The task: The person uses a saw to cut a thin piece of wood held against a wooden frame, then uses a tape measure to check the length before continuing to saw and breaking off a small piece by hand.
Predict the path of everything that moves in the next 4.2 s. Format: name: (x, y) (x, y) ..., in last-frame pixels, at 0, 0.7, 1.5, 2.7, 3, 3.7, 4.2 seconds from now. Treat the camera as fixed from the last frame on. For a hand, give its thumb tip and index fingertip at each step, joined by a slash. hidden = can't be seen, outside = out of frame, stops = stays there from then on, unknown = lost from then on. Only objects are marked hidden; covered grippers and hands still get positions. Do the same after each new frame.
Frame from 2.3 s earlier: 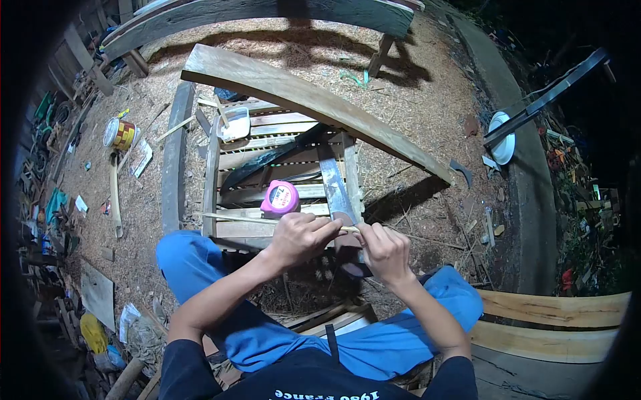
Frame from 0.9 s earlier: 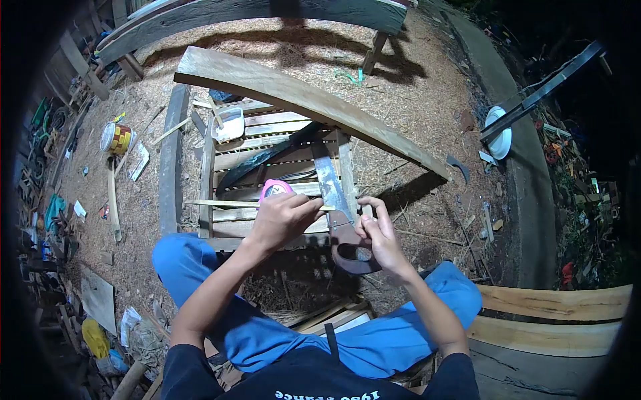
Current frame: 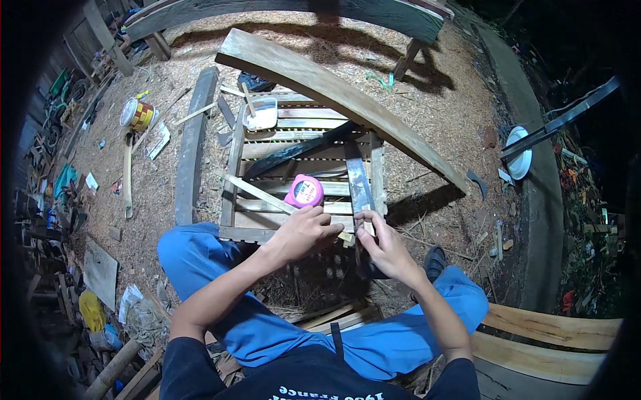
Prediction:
hand saw with brown handle: (362, 195) (360, 197) (375, 195) (346, 168) (344, 161) (346, 160) (336, 155)
pink tape measure: (306, 192) (306, 190) (291, 185) (261, 158) (269, 155) (279, 165) (270, 177)
long thin wooden strip: (284, 206) (247, 198) (240, 199) (214, 175) (221, 168) (231, 171) (224, 186)
short flat piece of wood: (369, 228) (378, 210) (403, 206) (369, 172) (366, 159) (365, 154) (353, 159)
left hand: (329, 234)/(340, 224) (302, 215)/(307, 190) (297, 204)/(289, 175) (267, 174)/(252, 144) (275, 171)/(261, 141) (285, 183)/(274, 153) (275, 196)/(264, 164)
right hand: (363, 226)/(362, 215) (355, 238)/(371, 200) (375, 239)/(392, 197) (349, 206)/(355, 166) (346, 194)/(351, 156) (350, 186)/(353, 148) (341, 190)/(341, 154)

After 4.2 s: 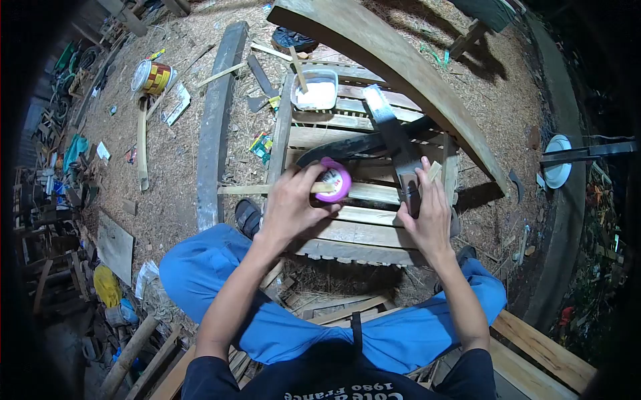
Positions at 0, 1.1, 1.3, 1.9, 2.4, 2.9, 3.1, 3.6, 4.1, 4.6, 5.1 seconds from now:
hand saw with brown handle: (400, 150) (398, 160) (398, 160) (398, 160) (398, 160) (398, 160) (398, 160) (398, 160) (398, 160) (415, 186) (461, 241)
long thin wooden strip: (268, 189) (290, 171) (307, 153) (374, 161) (372, 174) stops
short flat piece of wood: (433, 173) (419, 188) (415, 207) (420, 213) (408, 236) (420, 237) (420, 237) (412, 230) (407, 223) (410, 209) (453, 235)
left hand: (335, 205)/(325, 165) (361, 226)/(354, 206) (370, 256)/(364, 237) (394, 241)/(399, 218) (395, 236)/(405, 225) (404, 240)/(417, 229) (406, 240)/(418, 230) (397, 234)/(409, 224) (397, 228)/(399, 216) (387, 217)/(407, 202) (437, 244)/(452, 234)
right hand: (411, 203)/(421, 166) (416, 199)/(419, 181) (418, 213)/(420, 206) (427, 224)/(430, 214) (412, 242)/(418, 228) (421, 241)/(427, 227) (426, 238)/(436, 231) (419, 235)/(427, 229) (415, 225)/(425, 216) (431, 243)/(443, 222) (467, 300)/(476, 291)

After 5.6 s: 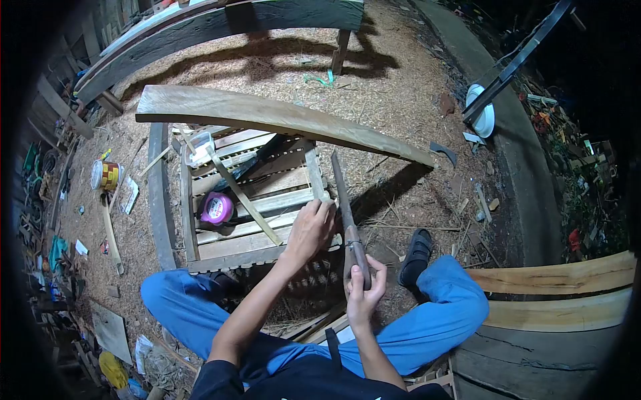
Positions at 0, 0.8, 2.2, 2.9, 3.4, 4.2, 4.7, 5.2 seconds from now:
hand saw with brown handle: (349, 220) (346, 223) (340, 221) (336, 215) stops
right hand: (356, 264)/(366, 256) (352, 265)/(364, 259) (345, 261)/(355, 255) (340, 255)/(351, 249) stops

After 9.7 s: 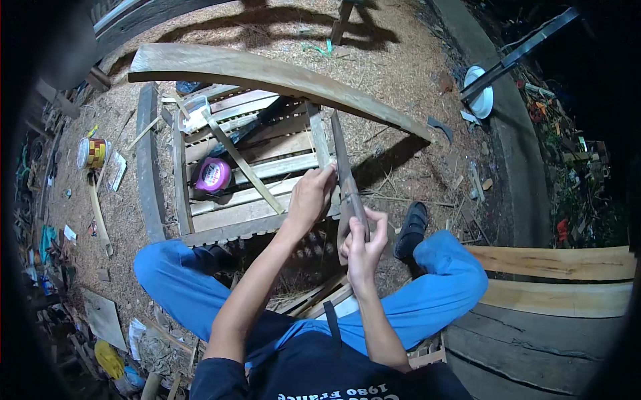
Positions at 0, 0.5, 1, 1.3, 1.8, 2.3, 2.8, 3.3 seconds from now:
hand saw with brown handle: (347, 178) (346, 178) (346, 178) (318, 200) (272, 168) stops
short flat piece of wood: (332, 164) (332, 163) (330, 165) (286, 171) (282, 199) (307, 196) (299, 197) (293, 192)
left hand: (331, 176)/(335, 163) (334, 176)/(335, 165) (331, 176)/(333, 161) (286, 176)/(287, 166) (278, 205)/(284, 200) (302, 200)/(310, 194) (297, 193)/(303, 192) (286, 188)/(294, 193)
right hand: (353, 217)/(362, 211) (353, 221)/(361, 215) (349, 218)/(359, 213) (321, 256)/(335, 241) (295, 213)/(294, 193) (305, 196)/(299, 192) (303, 190)/(300, 181) (299, 195)/(300, 178)

